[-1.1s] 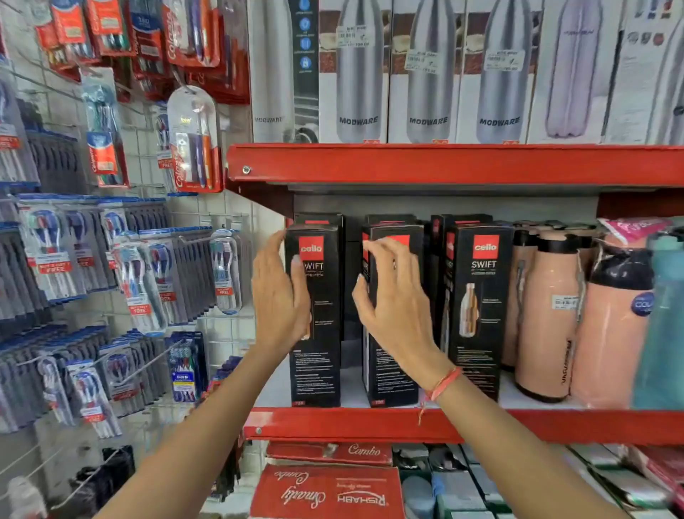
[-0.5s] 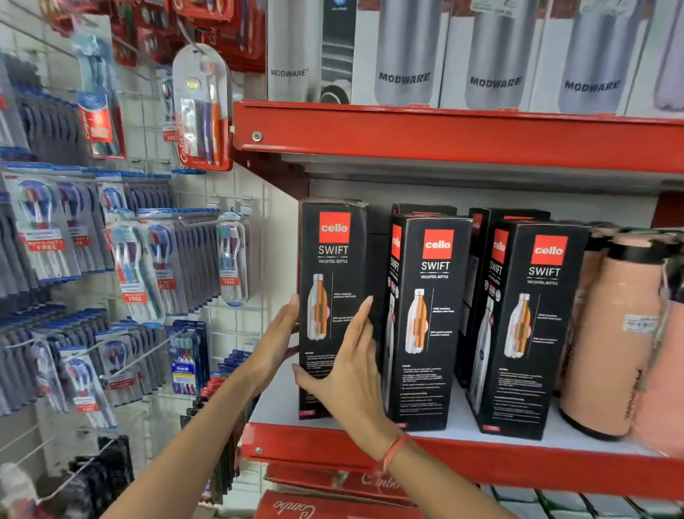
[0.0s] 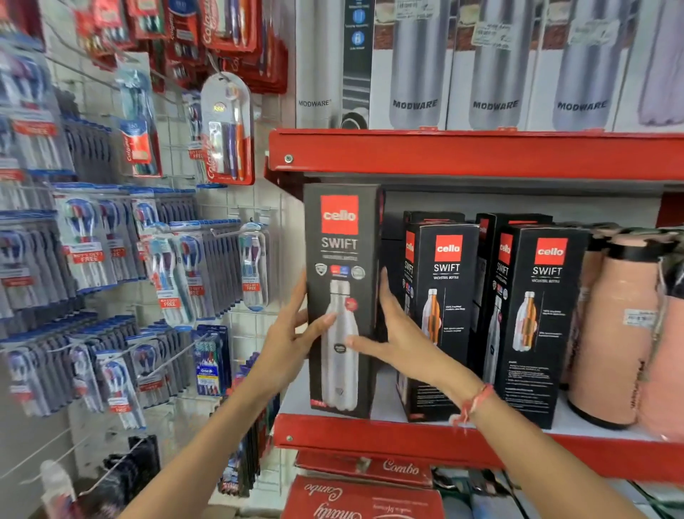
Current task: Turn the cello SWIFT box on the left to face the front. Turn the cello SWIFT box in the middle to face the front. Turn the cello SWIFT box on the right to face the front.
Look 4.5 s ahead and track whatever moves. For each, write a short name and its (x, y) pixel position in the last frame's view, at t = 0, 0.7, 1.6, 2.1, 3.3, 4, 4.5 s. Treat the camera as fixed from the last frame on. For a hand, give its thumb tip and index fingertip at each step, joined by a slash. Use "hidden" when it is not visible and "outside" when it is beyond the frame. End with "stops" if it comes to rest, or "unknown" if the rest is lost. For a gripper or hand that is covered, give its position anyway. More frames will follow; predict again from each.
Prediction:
black cello SWIFT bottle box: (342, 300) (345, 318) stops
black cello SWIFT bottle box: (532, 325) (532, 325) (532, 325) (532, 325) (545, 318) (540, 330) (543, 325)
left hand: (334, 318)/(316, 265) (330, 336)/(316, 293) (439, 348)/(422, 305) (441, 344)/(418, 297) (560, 339)/(509, 297) (537, 345)/(506, 296) (482, 309)/(484, 283)
right hand: (341, 340)/(381, 266) (360, 338)/(379, 283) (454, 352)/(501, 267) (457, 339)/(478, 271) (553, 354)/(601, 281) (552, 348)/(558, 287) (530, 278)/(541, 229)

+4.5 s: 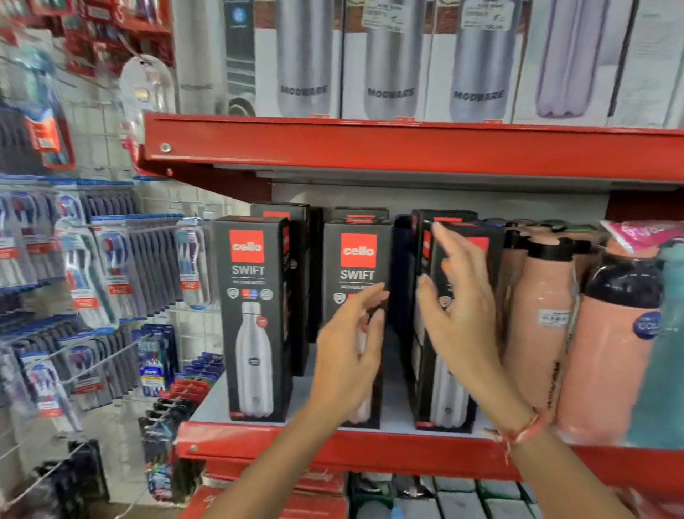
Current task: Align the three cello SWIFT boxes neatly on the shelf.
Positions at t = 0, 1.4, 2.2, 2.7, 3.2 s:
black cello SWIFT bottle box: (454, 324) (454, 324) (454, 324) (462, 326) (475, 332)
left hand: (377, 310)/(382, 283) (300, 373)/(310, 342) (337, 380)/(329, 345) (438, 370)/(429, 343) (437, 427)/(433, 390)
right hand: (426, 277)/(436, 226) (366, 359)/(393, 326) (403, 373)/(402, 336) (485, 365)/(498, 334) (503, 390)/(519, 343)

